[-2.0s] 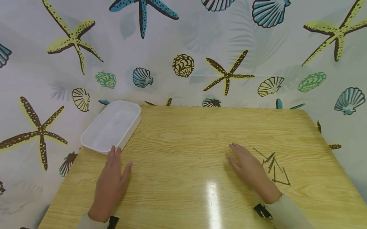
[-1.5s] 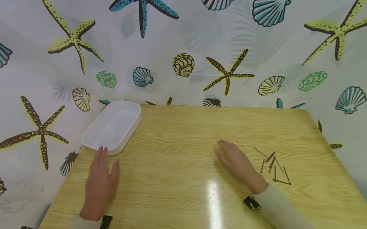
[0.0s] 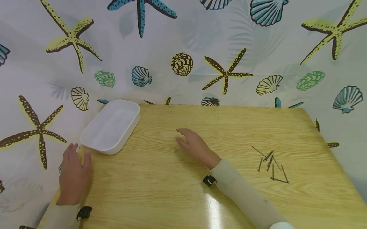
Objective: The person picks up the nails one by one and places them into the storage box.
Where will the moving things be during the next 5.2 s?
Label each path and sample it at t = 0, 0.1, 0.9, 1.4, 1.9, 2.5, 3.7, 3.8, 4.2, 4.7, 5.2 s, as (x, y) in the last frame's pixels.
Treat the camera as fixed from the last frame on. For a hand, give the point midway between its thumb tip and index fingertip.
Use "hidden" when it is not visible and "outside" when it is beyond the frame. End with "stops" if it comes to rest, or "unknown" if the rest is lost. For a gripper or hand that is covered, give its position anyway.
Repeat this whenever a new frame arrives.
white plastic storage box: (111, 127) (111, 127) (111, 127) (111, 127) (112, 128) (112, 127) (124, 131) (127, 131) (136, 130) (147, 130) (154, 130)
left hand: (88, 146) (87, 145) (85, 136) (89, 130) (91, 129) (92, 132) (101, 129) (103, 128) (111, 126) (123, 124) (131, 122)
right hand: (178, 133) (175, 131) (160, 126) (154, 121) (146, 115) (141, 114) (154, 113) (157, 114) (166, 116) (176, 119) (184, 122)

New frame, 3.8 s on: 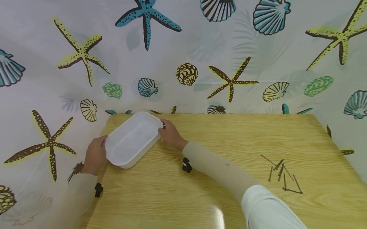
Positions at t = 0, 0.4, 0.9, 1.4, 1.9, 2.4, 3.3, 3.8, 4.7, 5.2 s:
white plastic storage box: (134, 140) (142, 139) (153, 139) (160, 139) (171, 139) (181, 141) (201, 145) (207, 147) stops
left hand: (110, 138) (118, 136) (129, 133) (137, 131) (148, 129) (159, 128) (181, 127) (188, 128) (180, 130) (177, 140)
right hand: (162, 122) (171, 125) (182, 127) (190, 130) (200, 133) (211, 138) (232, 151) (237, 155) (245, 147) (251, 140)

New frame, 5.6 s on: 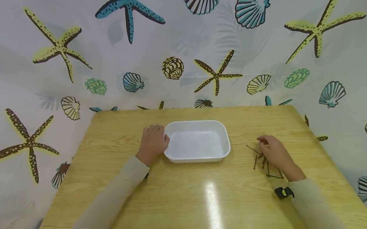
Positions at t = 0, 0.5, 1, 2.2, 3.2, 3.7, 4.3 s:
dark metal nail: (271, 161) (271, 161) (272, 160) (271, 158) (258, 144) (250, 139) (234, 135)
right hand: (255, 139) (265, 148) (267, 158) (266, 158) (257, 145) (249, 141) (235, 137)

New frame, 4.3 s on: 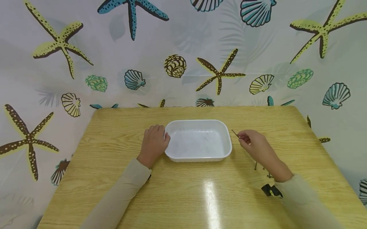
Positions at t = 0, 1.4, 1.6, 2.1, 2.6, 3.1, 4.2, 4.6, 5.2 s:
dark metal nail: (237, 135) (206, 132) stops
right hand: (237, 137) (208, 134) (208, 134) (209, 133) (209, 134) (208, 133) (209, 133) (206, 131) (229, 127)

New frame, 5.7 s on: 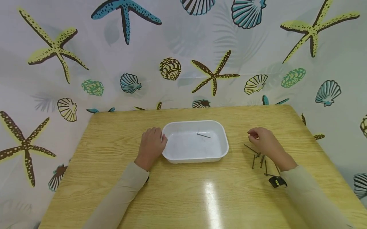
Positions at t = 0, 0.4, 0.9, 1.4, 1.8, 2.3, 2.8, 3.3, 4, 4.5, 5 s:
dark metal nail: (251, 149) (251, 149) (251, 149) (250, 148) (250, 148) (250, 148) (249, 147) (248, 144) (243, 141) (239, 139) (231, 137)
right hand: (246, 134) (250, 142) (249, 147) (249, 148) (248, 148) (248, 148) (247, 147) (246, 144) (243, 142) (238, 139) (232, 138)

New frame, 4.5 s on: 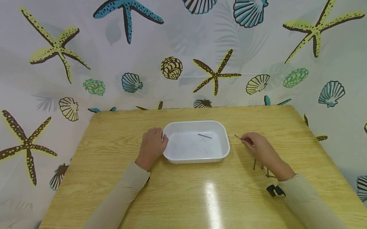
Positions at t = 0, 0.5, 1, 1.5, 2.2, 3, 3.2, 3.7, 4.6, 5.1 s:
dark metal nail: (240, 139) (232, 137) (222, 137) (210, 137) (203, 135) stops
right hand: (240, 140) (233, 138) (224, 139) (212, 138) (205, 137) stops

